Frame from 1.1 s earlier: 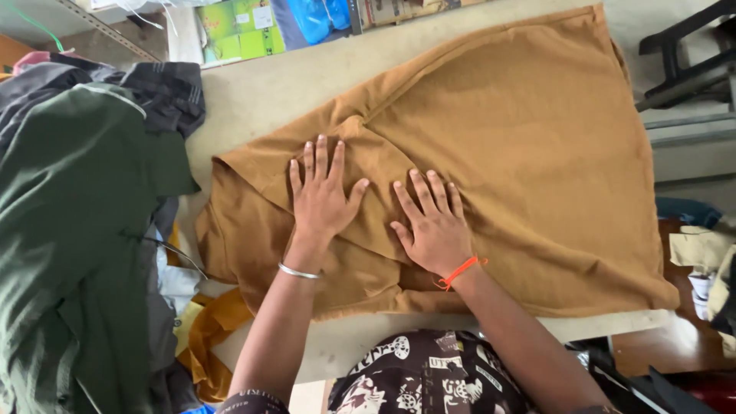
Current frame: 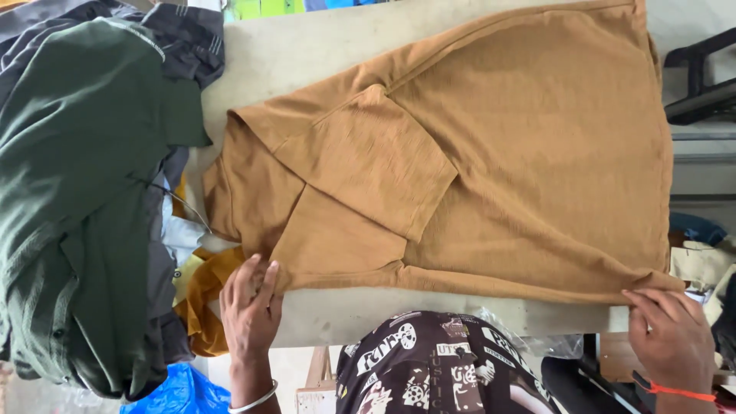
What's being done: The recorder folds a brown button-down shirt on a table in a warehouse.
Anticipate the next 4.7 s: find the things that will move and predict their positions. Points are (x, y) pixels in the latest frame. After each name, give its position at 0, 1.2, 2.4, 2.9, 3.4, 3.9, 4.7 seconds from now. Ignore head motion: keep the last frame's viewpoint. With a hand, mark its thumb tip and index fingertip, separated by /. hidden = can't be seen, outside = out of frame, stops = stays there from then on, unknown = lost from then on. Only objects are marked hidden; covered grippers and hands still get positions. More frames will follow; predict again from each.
brown shirt: (454, 178) (446, 209) (451, 173) (454, 162) stops
left hand: (281, 287)/(276, 264) (241, 319)/(246, 312) (252, 188)/(252, 177) (359, 204)/(338, 164) (388, 215)/(375, 170) (337, 175)/(324, 167) (273, 164)/(272, 146)
right hand: (629, 312)/(626, 298) (716, 335)/(711, 333) (692, 168)/(687, 167) (556, 151)/(569, 136) (552, 169)/(586, 139) (588, 149)/(617, 119) (602, 92)/(585, 84)

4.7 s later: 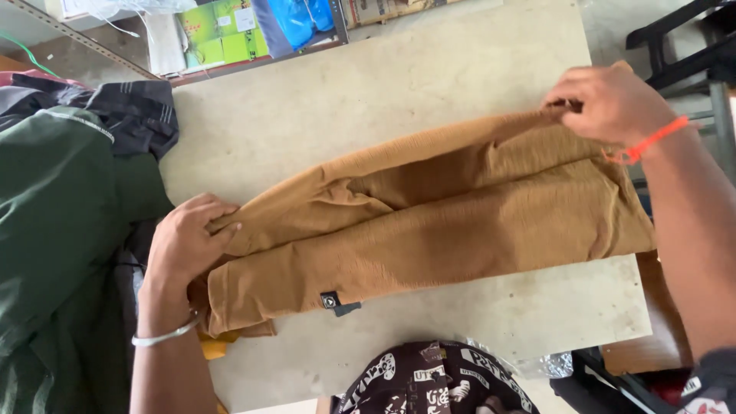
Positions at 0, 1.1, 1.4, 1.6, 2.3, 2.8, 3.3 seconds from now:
brown shirt: (420, 207) (418, 226) (415, 227) (416, 226) (417, 220) (417, 219) (423, 209)
left hand: (239, 229)/(236, 210) (223, 244)/(228, 241) (227, 262)/(235, 253) (214, 253)/(220, 245) (345, 248)/(313, 210) (361, 244)/(327, 207) (376, 189)/(371, 134)
right hand: (565, 113)/(547, 105) (615, 157)/(585, 139) (618, 166)/(589, 150) (633, 136)/(613, 111) (623, 172)/(606, 134) (530, 157)/(552, 116) (547, 250)/(599, 230)

